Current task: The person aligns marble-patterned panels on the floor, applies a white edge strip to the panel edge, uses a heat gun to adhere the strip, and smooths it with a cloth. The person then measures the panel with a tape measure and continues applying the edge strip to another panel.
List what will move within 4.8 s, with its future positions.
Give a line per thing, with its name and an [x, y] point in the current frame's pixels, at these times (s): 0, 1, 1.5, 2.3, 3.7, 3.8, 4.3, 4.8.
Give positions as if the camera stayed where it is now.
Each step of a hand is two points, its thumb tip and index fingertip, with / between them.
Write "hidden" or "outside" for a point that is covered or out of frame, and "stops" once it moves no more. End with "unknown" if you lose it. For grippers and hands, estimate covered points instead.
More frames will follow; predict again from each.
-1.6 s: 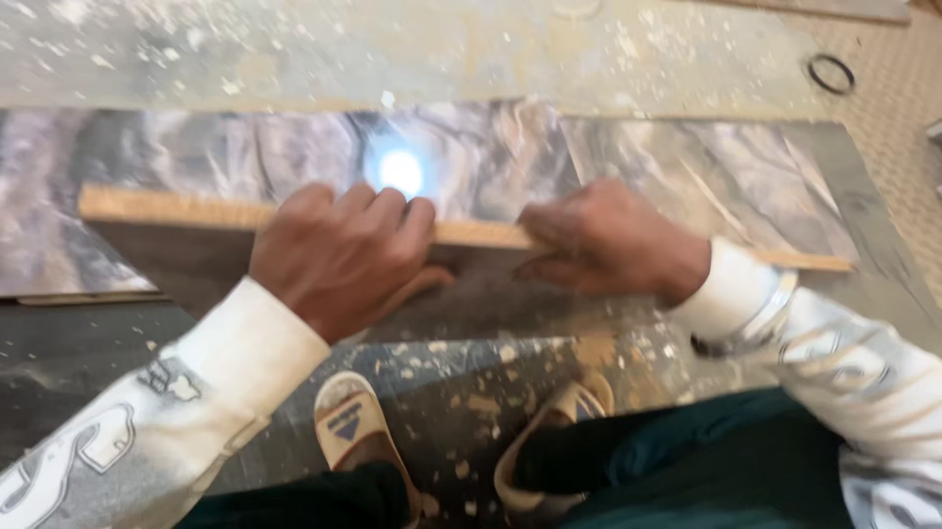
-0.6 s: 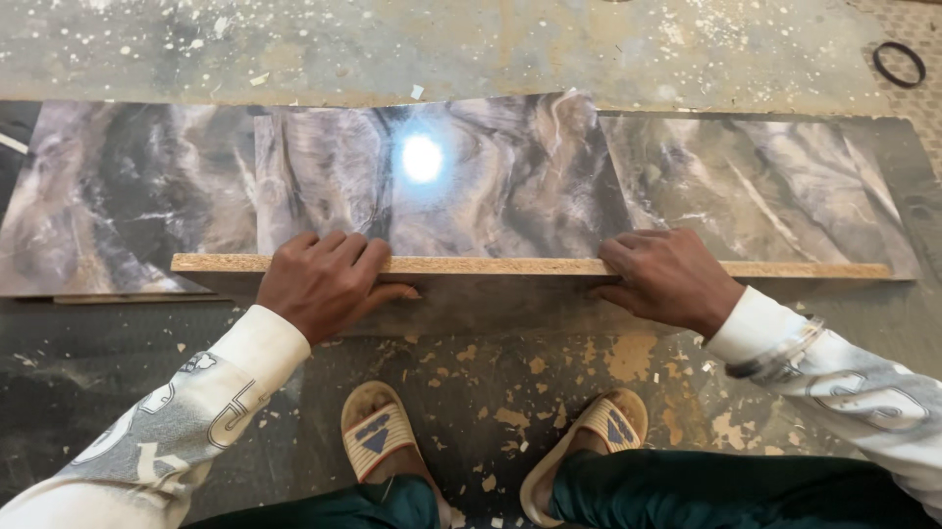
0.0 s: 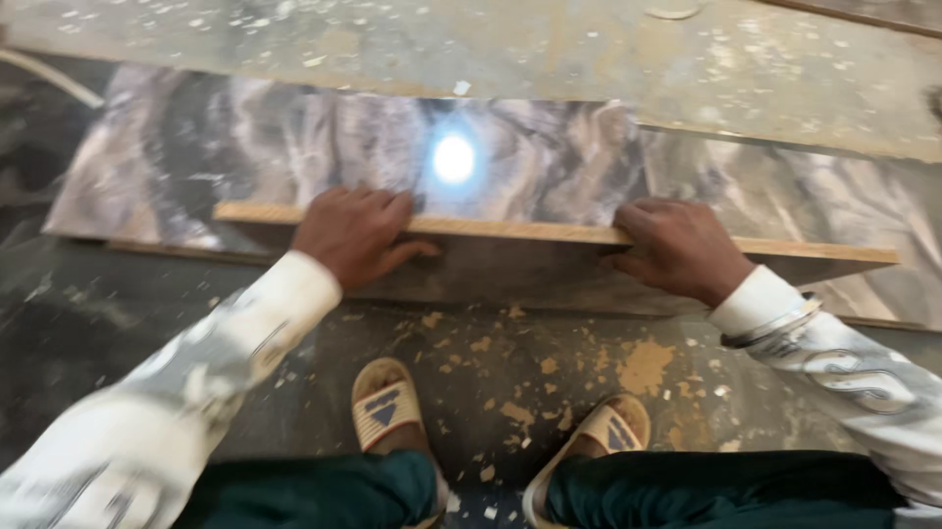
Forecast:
marble-patterned chipboard panel: [523, 262] [330, 265] [351, 247] [333, 275] [381, 296] [395, 280] [509, 256] [535, 271]
long white edge strip: hidden outside outside [307, 504] [182, 381] [139, 357] [228, 85] [576, 221]
left hand: [434, 258]/[396, 217] [86, 469]/[89, 467] [101, 487]/[83, 492] [217, 423]/[174, 440] [187, 355]/[189, 361] [167, 351]/[148, 350] [265, 92]/[269, 71] [549, 228]/[529, 216]
right hand: [609, 264]/[633, 239] [298, 204]/[222, 154] [303, 183]/[300, 151] [279, 212]/[272, 179] [272, 241]/[197, 170] [327, 231]/[261, 152] [553, 234]/[547, 173] [626, 284]/[632, 206]

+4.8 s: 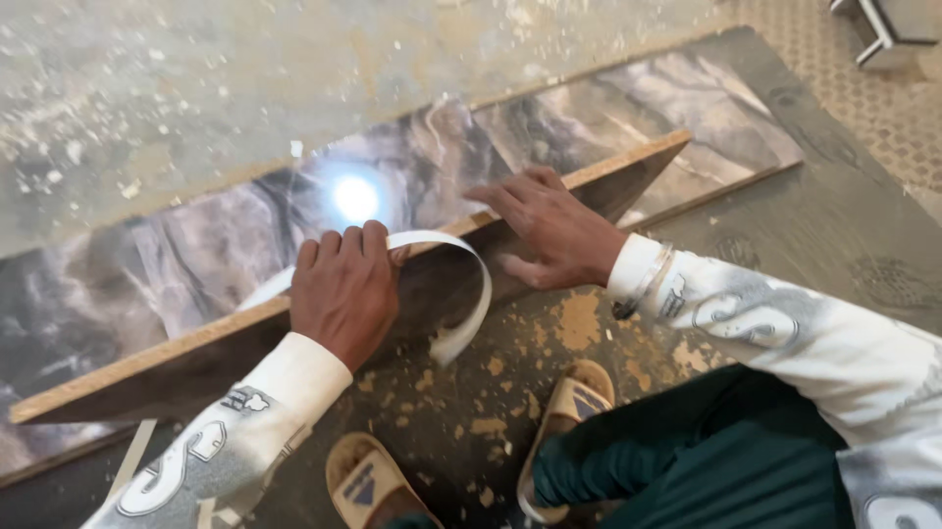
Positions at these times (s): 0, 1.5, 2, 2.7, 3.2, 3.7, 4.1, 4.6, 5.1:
marble-patterned chipboard panel: [412, 294] [447, 288] [441, 288] [442, 293] [433, 297] [433, 297] [427, 300] [439, 303] [428, 310]
long white edge strip: [405, 238] [432, 256] [423, 259] [427, 259] [419, 260] [426, 262] [408, 268] [417, 276] [295, 318]
left hand: [399, 250]/[376, 247] [421, 271]/[394, 254] [427, 272]/[401, 269] [434, 277]/[408, 275] [419, 286]/[385, 269] [423, 274]/[405, 245] [404, 299]/[378, 265] [429, 289]/[392, 278] [418, 278]/[397, 282]
right hand: [503, 262]/[467, 190] [519, 207]/[529, 187] [493, 202]/[501, 147] [470, 243]/[472, 212] [513, 216]/[512, 212] [474, 233]/[476, 231] [529, 193]/[536, 196] [471, 242]/[478, 231] [432, 252]/[425, 240]

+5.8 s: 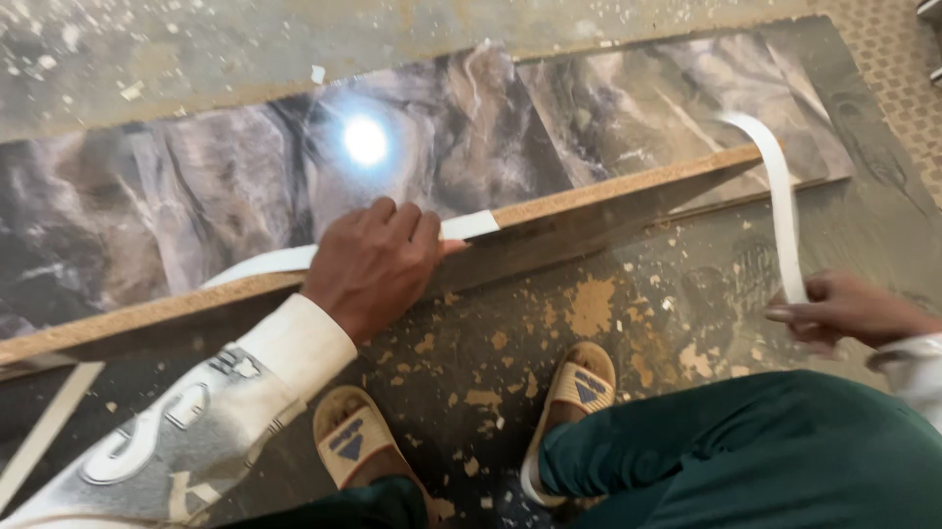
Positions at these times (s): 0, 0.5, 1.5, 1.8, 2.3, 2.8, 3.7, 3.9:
marble-patterned chipboard panel: [464, 257] [474, 256] [459, 258] [462, 263] [449, 262] [459, 259] [608, 252] [640, 246]
long white edge strip: [309, 257] [305, 256] [315, 246] [318, 253] [413, 221] [420, 228] [561, 194] [576, 194]
short white edge strip offcut: [783, 198] hidden hidden [838, 262] stops
left hand: [457, 246]/[408, 247] [454, 243]/[410, 238] [462, 240]/[416, 237] [469, 245]/[424, 241] [231, 310]/[191, 271] [253, 310]/[224, 275] [707, 175]/[707, 154] [711, 178]/[727, 151]
right hand: [778, 309]/[795, 321] [640, 178]/[626, 138] [501, 230]/[490, 200] [498, 234]/[483, 208] [693, 164]/[686, 153] [761, 152]/[757, 131] [720, 166]/[729, 138] [713, 167]/[718, 138]

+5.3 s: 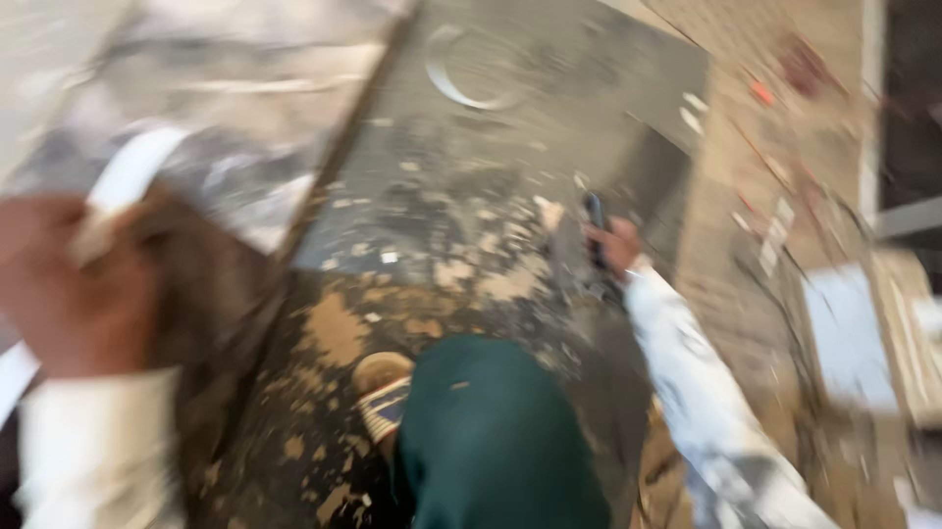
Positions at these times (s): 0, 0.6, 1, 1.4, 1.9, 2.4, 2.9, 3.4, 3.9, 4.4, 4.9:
marble-patterned chipboard panel: [184, 353] outside outside outside outside outside outside outside outside outside outside
long white edge strip: [59, 301] outside outside outside outside outside outside outside outside outside outside
electric iron with black handle: [592, 247] [136, 138] [40, 134] outside outside outside outside outside hidden hidden hidden
left hand: [134, 219]/[97, 230] [157, 198]/[121, 201] [140, 208]/[127, 204] [144, 220]/[122, 227] [135, 265]/[69, 273] [70, 336]/outside [34, 415]/outside outside outside outside outside
right hand: [583, 226]/[587, 235] outside/[220, 9] outside/[100, 27] outside/[103, 36] outside/[65, 78] outside outside outside outside outside outside

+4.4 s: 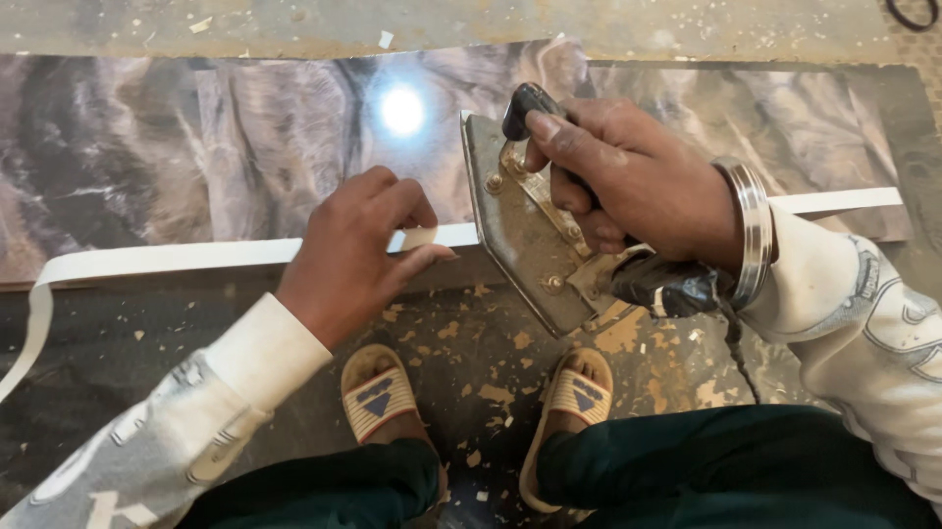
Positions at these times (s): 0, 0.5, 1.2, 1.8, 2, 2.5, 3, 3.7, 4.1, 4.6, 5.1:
marble-patterned chipboard panel: [464, 269] [393, 275] [293, 279] [188, 305] [157, 310] [316, 307] [348, 300] [320, 302] [296, 331] [260, 307] [454, 277]
long white edge strip: [449, 235] [387, 238] [280, 244] [191, 252] [153, 253] [116, 245] [4, 323] outside [91, 258] [271, 247] [452, 227]
electric iron with black handle: [542, 217] [441, 227] [319, 224] [245, 245] [216, 243] [140, 247] [83, 259] [106, 253] [159, 254] [308, 267] [527, 247]
left hand: [445, 255]/[415, 223] [375, 259]/[351, 229] [260, 264]/[227, 239] [139, 278]/[100, 250] [101, 274]/[65, 249] [115, 259]/[98, 241] [158, 262]/[138, 264] [140, 278]/[123, 248] [101, 307]/[53, 238] [88, 278]/[77, 248] [178, 267]/[166, 241]
right hand: [543, 125]/[538, 173] [446, 125]/[456, 180] [294, 135]/[325, 189] [180, 155]/[226, 204] [127, 150]/[185, 200] outside/[76, 205] outside/[9, 226] outside/[7, 215] [46, 161]/[118, 198] [326, 161]/[357, 201] [553, 142]/[556, 181]

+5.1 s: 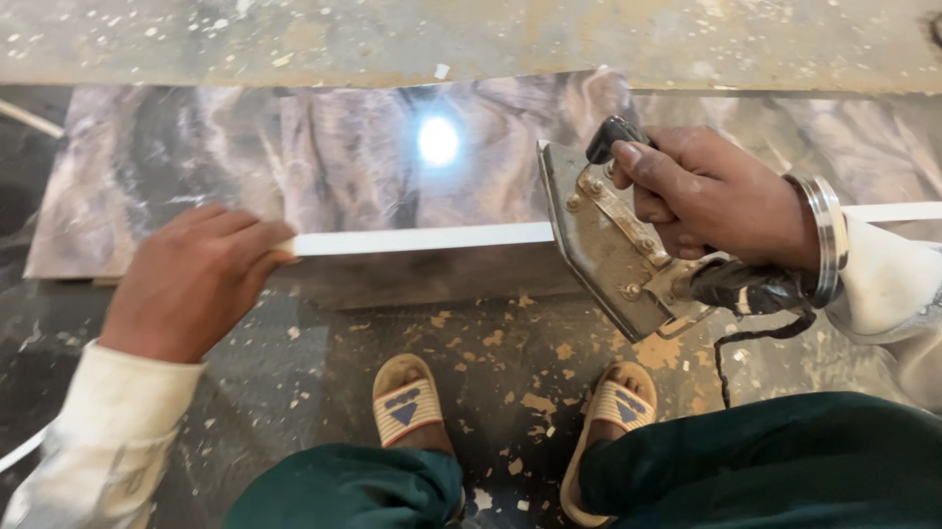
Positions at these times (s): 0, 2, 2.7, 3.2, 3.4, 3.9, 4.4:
marble-patterned chipboard panel: [537, 269] hidden hidden [637, 269] [635, 257] [627, 267] [576, 267]
long white edge strip: [523, 232] hidden hidden [593, 237] [586, 235] [596, 239] [585, 239]
electric iron with black handle: [618, 235] outside outside outside outside outside hidden
right hand: [626, 155]/[627, 189] outside outside [869, 245]/[877, 210] [866, 232]/[866, 210] [877, 231]/[879, 208] [701, 252]/[705, 217]

